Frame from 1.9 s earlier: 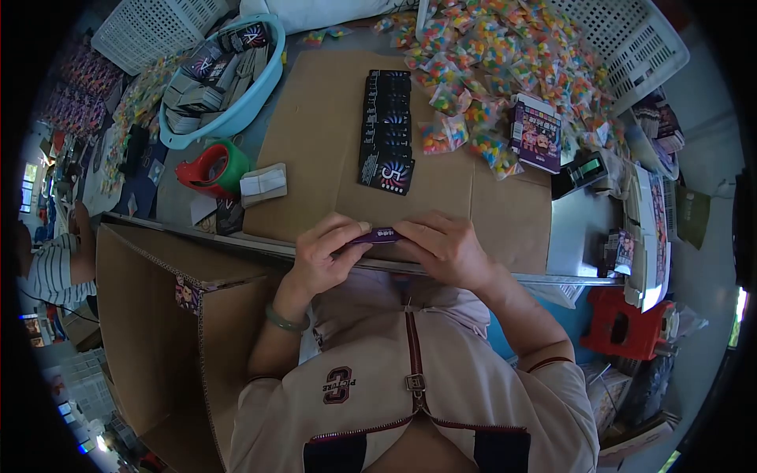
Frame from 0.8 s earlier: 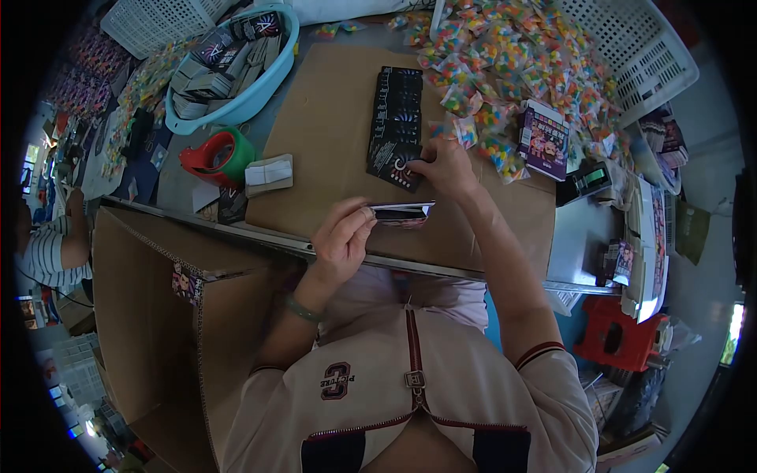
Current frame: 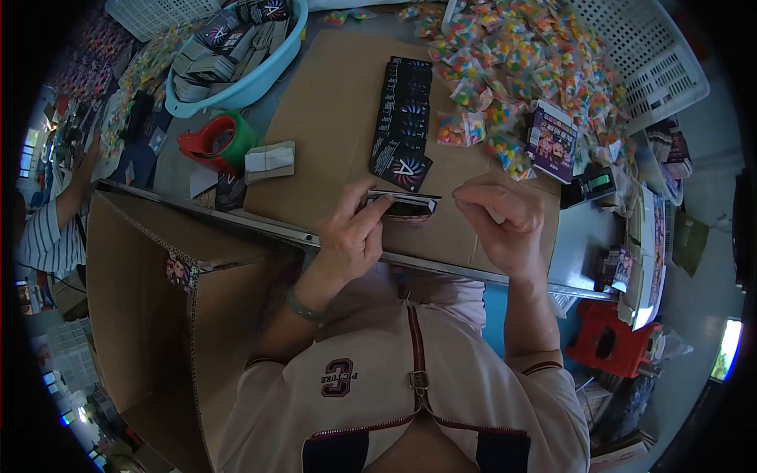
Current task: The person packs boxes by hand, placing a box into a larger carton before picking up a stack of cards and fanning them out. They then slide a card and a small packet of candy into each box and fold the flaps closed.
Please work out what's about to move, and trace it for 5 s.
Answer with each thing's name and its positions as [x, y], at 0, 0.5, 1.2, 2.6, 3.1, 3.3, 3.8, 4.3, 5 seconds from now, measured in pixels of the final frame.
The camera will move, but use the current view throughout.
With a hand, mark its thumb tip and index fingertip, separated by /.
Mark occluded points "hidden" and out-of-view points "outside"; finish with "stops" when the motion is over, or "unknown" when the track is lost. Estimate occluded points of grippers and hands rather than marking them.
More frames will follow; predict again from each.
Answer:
purple card box: [405, 206] [401, 212] [393, 214] [405, 205] [402, 206] [401, 207] [406, 201] [416, 211] [418, 213]
black playing card: [406, 207] hidden hidden hidden hidden [400, 212] [486, 182] [498, 200] [485, 229]
left hand: [370, 212]/[387, 200] [369, 217]/[378, 208] [369, 216]/[375, 208] [375, 206]/[376, 190] [378, 212]/[382, 196] [378, 214]/[381, 198] [373, 206]/[372, 192] [395, 223]/[392, 207] [395, 225]/[392, 213]
right hand: [464, 201]/[466, 195] [442, 219]/[437, 211] [418, 220]/[403, 206] [429, 218]/[426, 205] [425, 210]/[433, 208] [424, 211]/[428, 210] [519, 198]/[520, 197] [489, 221]/[495, 203] [490, 232]/[515, 206]

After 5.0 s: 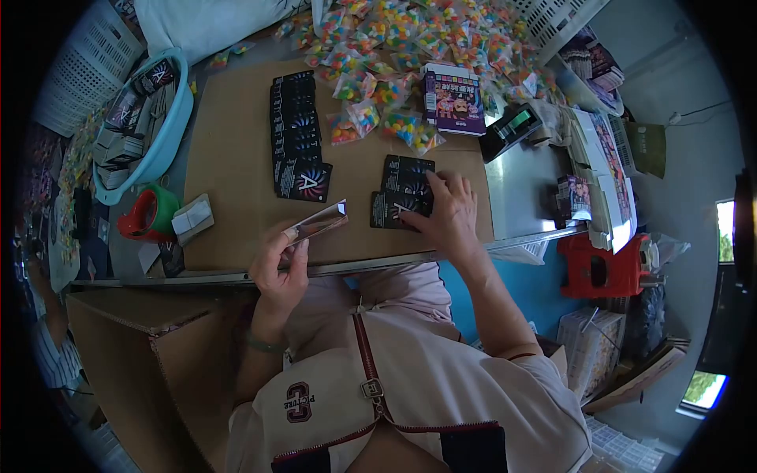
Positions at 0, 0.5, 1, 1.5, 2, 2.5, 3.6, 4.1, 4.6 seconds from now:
purple card box: [319, 221] [319, 220] [318, 218] [320, 217] [308, 207] [310, 209] [294, 219] [292, 226] [295, 227]
black playing card: [399, 212] [399, 211] [397, 219] [381, 230] [402, 203] [400, 194] [308, 211] hidden hidden
left hand: [303, 240]/[293, 231] [303, 239]/[293, 229] [302, 237]/[292, 227] [299, 233]/[292, 224] [286, 215]/[282, 211] [293, 218]/[283, 209] [303, 226]/[287, 212] [296, 229]/[279, 218] [299, 225]/[295, 216]
right hand: [410, 213]/[426, 178] [411, 215]/[429, 177] [412, 225]/[428, 184] [400, 236]/[406, 215] [418, 209]/[423, 189] [421, 204]/[418, 191] [333, 224]/[309, 211] [343, 219]/[337, 203] [339, 222]/[334, 213]

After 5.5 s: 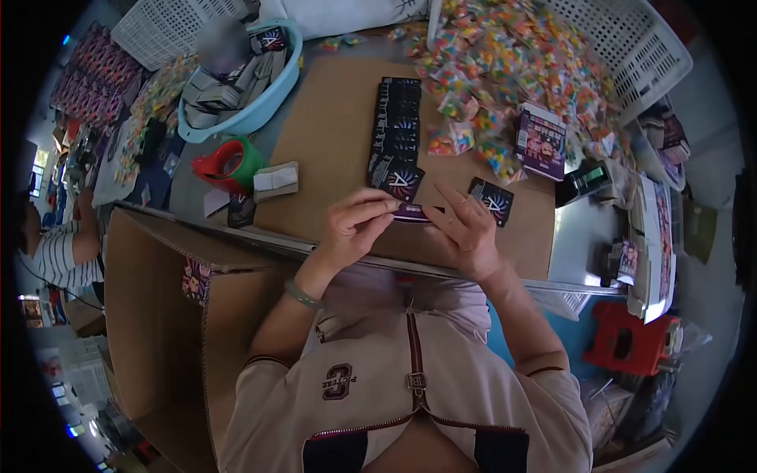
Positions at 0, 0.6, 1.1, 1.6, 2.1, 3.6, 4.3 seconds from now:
purple card box: [409, 213] [433, 220] [618, 258] stops
purple card box: [542, 142] [542, 142] [542, 142] [537, 140] [545, 136] [412, 291] [408, 305]
left hand: [393, 215]/[398, 207] [427, 210]/[429, 202] [467, 236]/[469, 230] [472, 239]/[472, 232] [468, 222]/[471, 207] [393, 279]/[397, 266] [390, 287]/[393, 269]
right hand: [437, 221]/[431, 207] [422, 242]/[444, 195] [622, 252]/[634, 240] [547, 148]/[557, 123] [555, 130]/[565, 115] [436, 284]/[439, 271] [433, 294]/[432, 280]

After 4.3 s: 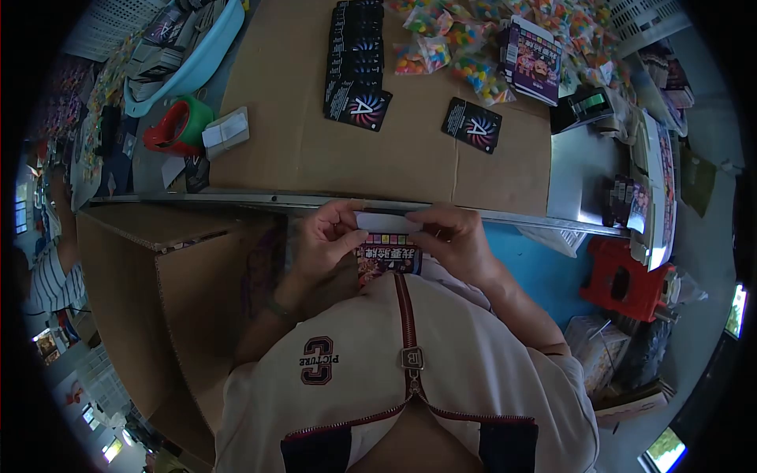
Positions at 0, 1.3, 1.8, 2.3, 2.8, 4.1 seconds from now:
purple card box: [387, 251] [345, 172] [332, 163] [334, 163] [342, 163] [350, 159]
black playing card: [472, 124] [472, 124] [472, 124] [472, 124] [470, 127] [323, 147]
small candy packet: [483, 78] [483, 78] [476, 69] [472, 100] [467, 135] [298, 149]
left hand: [362, 233]/[363, 211] [317, 186]/[302, 160] [376, 175]/[293, 145] [370, 177]/[293, 144] [379, 178]/[304, 144] [380, 174]/[313, 135]
right hand: [413, 238]/[410, 221] [377, 189]/[367, 157] [472, 67]/[487, 47] [477, 101]/[488, 84] [478, 135]/[496, 111] [349, 161]/[310, 143]

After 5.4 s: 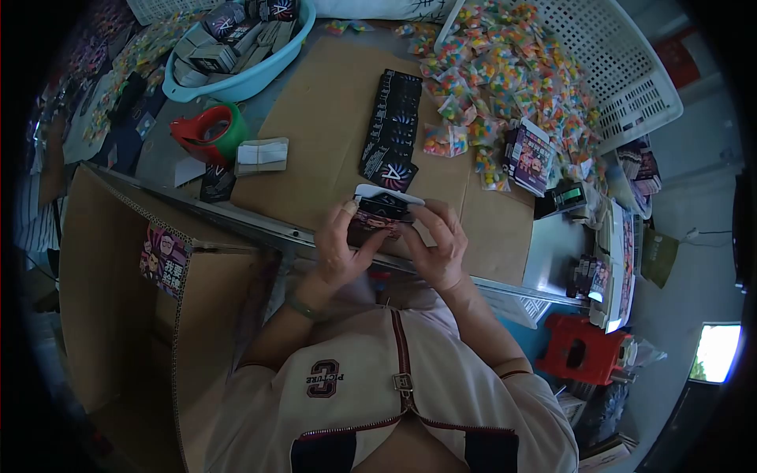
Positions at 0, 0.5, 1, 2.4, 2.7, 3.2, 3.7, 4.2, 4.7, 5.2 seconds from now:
purple card box: [383, 213] [380, 229] [382, 226] [365, 225] [445, 221] [576, 272] [578, 279] stops
purple card box: [530, 158] [530, 158] [530, 158] [530, 158] [530, 158] [532, 159] [539, 154] [450, 209] [427, 237] [405, 263]
black playing card: [386, 205] [392, 208] [395, 218] hidden hidden hidden hidden hidden hidden hidden
left hand: [382, 230]/[352, 200] [360, 231]/[360, 214] [368, 221]/[368, 210] [367, 221]/[380, 210] [460, 226]/[461, 213] [538, 170]/[520, 142] [536, 150]/[527, 140] [453, 185]/[458, 169] [422, 226]/[428, 201] [398, 252]/[401, 227]
right hand: [405, 225]/[414, 204] [408, 229]/[418, 206] [405, 231]/[412, 211] [417, 251]/[419, 225] [466, 243]/[495, 208] [591, 268]/[607, 258] [608, 235]/[620, 222] [495, 187]/[498, 179] [434, 216]/[438, 200] [430, 253]/[443, 232]

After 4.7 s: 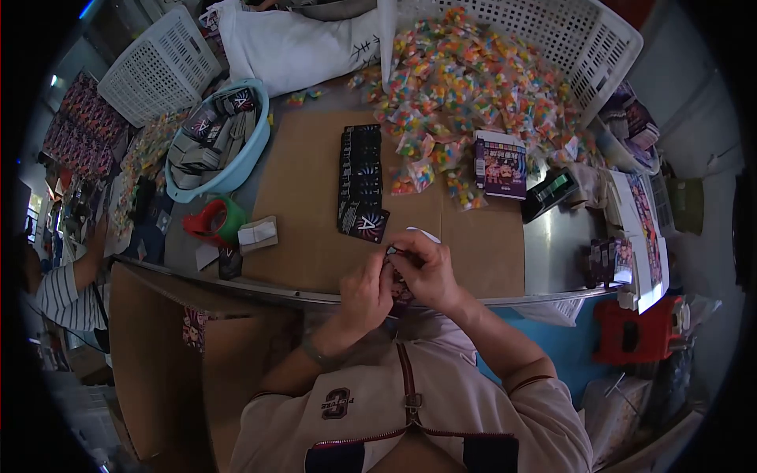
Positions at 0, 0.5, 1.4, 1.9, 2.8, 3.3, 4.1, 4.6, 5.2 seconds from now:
purple card box: [405, 274] [395, 300] [397, 328] [401, 329] [344, 271] [321, 267] [327, 268] stops
small candy packet: [403, 183] [403, 183] [403, 183] [403, 183] [403, 183] [403, 183] [366, 234] [366, 235] [368, 246]
left hand: [389, 267]/[386, 244] [375, 294]/[374, 271] [380, 313]/[379, 304] [383, 308]/[389, 302] [316, 281]/[290, 260] [352, 274]/[298, 250] stops
right hand: [394, 257]/[391, 242] [411, 288]/[419, 266] [416, 311]/[413, 307] [421, 309]/[418, 309] [364, 284]/[353, 263] [427, 178]/[412, 154] [360, 225]/[373, 196] [362, 229]/[372, 205] [361, 236]/[374, 214]

